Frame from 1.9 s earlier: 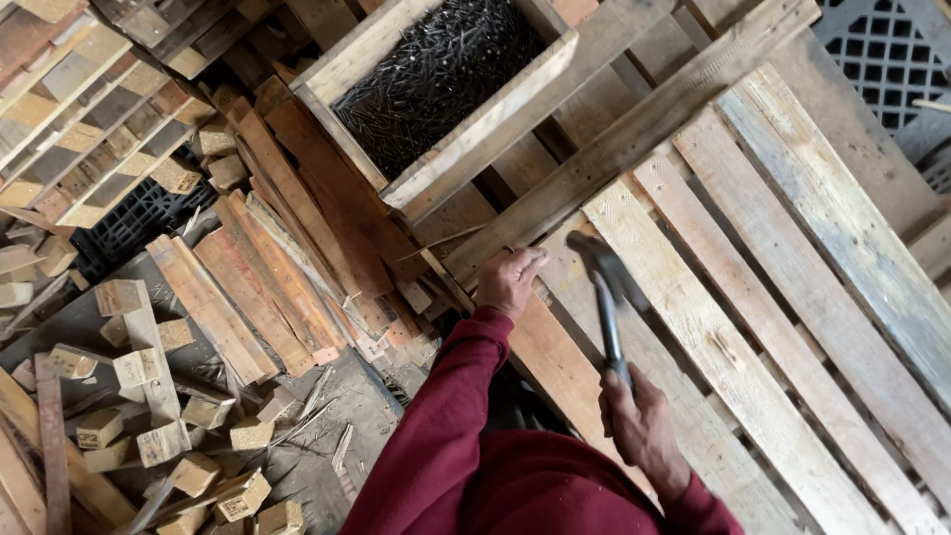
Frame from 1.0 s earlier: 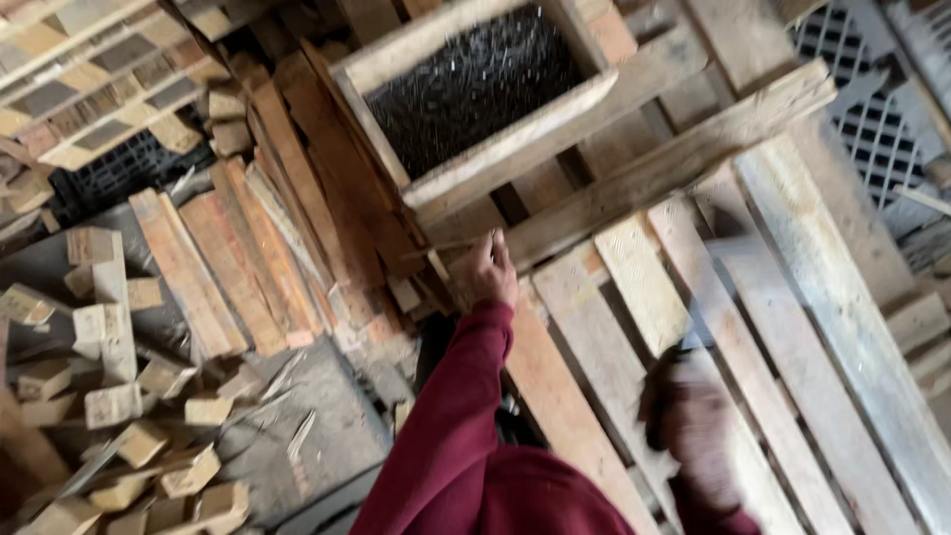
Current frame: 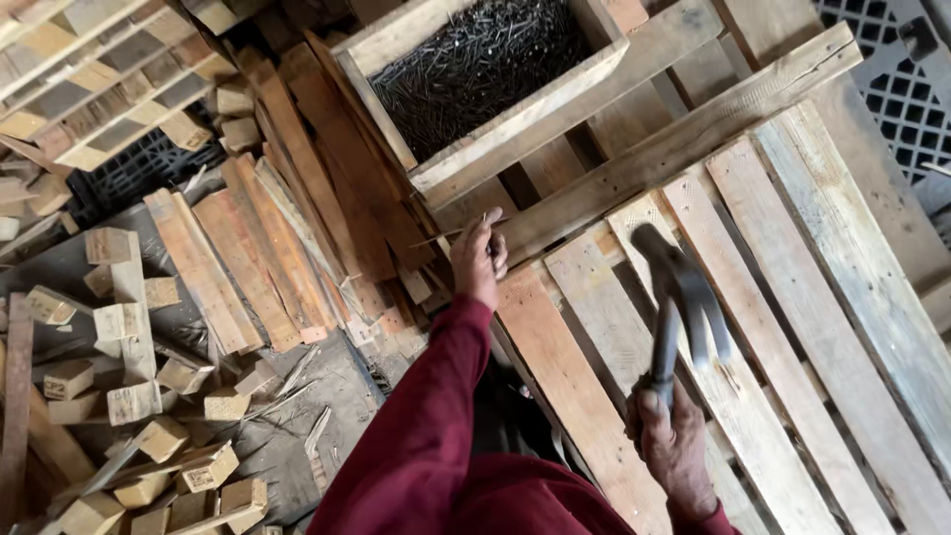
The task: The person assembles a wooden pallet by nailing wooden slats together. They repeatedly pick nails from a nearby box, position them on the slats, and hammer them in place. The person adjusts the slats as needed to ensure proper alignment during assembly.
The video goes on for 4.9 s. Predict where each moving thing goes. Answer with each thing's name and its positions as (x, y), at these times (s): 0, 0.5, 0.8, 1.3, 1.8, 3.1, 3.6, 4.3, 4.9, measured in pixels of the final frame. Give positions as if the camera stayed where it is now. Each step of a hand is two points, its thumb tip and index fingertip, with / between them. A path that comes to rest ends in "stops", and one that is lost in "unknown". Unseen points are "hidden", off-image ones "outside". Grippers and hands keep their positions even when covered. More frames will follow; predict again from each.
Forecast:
claw hammer with black grip: (666, 339) (628, 352) (576, 384) (576, 372) (597, 359) (591, 356) (587, 351) (611, 367) (596, 370)
handful of dark nails: (492, 247) (495, 316) (495, 319) (491, 302) (504, 290) (476, 243) (471, 244) (485, 328) (504, 316)
left hand: (486, 221)/(498, 209) (496, 281)/(499, 284) (495, 283)/(498, 289) (500, 281)/(503, 281) (527, 274)/(528, 266) (473, 219)/(467, 211) (478, 207)/(465, 207) (477, 303)/(492, 311) (528, 300)/(528, 294)
right hand: (643, 386)/(636, 396) (622, 410)/(612, 422) (581, 428)/(578, 447) (583, 430)/(580, 445) (602, 417)/(597, 425) (613, 391)/(607, 391) (601, 390)/(599, 402) (602, 435)/(595, 422) (595, 427)/(592, 432)

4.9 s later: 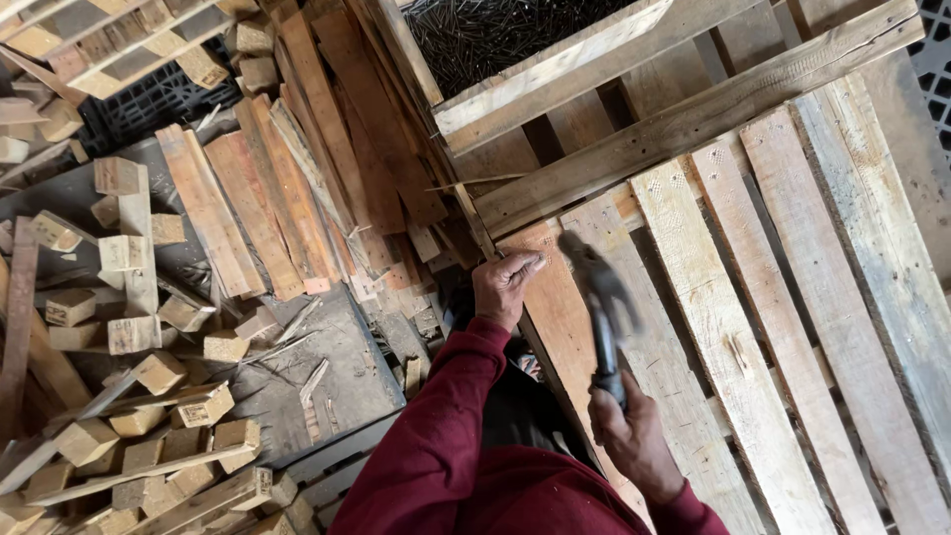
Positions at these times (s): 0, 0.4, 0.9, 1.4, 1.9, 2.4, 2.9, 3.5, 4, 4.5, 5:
claw hammer with black grip: (603, 334) (859, 442) (858, 423) (738, 404) (638, 408) (782, 466) (740, 452) (882, 487) outside outside outside
handful of dark nails: (516, 273) (478, 219) (472, 222) (469, 226) (532, 239) (779, 383) (806, 350) (802, 357) (845, 322) (837, 323) (846, 308)
left hand: (542, 259)/(542, 252) (479, 191)/(483, 214) (467, 195)/(474, 211) (464, 199)/(470, 213) (535, 217)/(545, 211) (792, 362)/(795, 365) (827, 365)/(816, 367) (817, 374)/(823, 368) (863, 320)/(869, 311) (853, 318)/(851, 319) (863, 316)/(853, 312)
right hand: (597, 388)/(593, 396) (677, 412)/(649, 390) (659, 356)/(657, 361) (639, 365)/(633, 358) (635, 463)/(629, 461) (751, 485)/(720, 482) (720, 476)/(694, 476) (866, 519)/(822, 505) outside outside outside

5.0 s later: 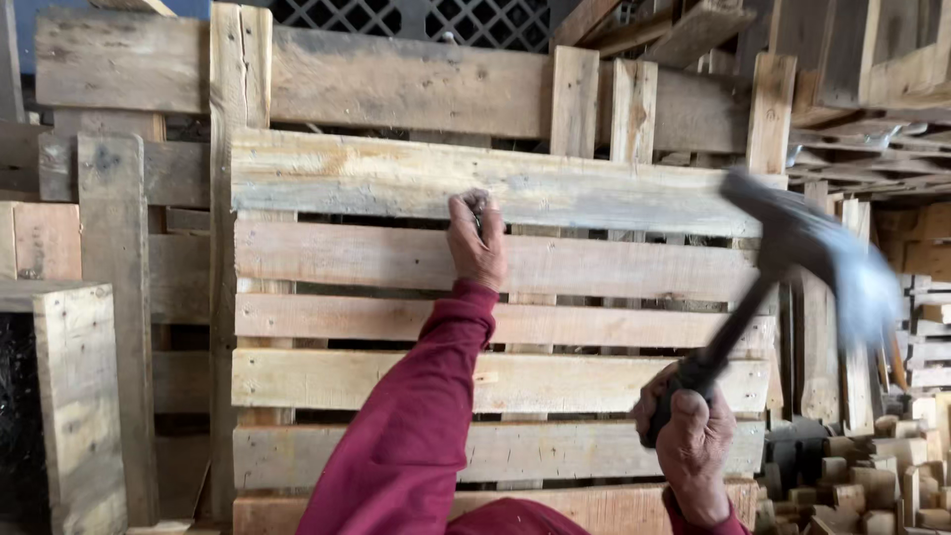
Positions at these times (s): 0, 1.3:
claw hammer with black grip: (746, 309) (788, 316)
handful of dark nails: (477, 208) (479, 261)
left hand: (491, 200)/(487, 201) (490, 250)/(484, 229)
right hand: (678, 388)/(655, 385) (704, 425)/(689, 412)

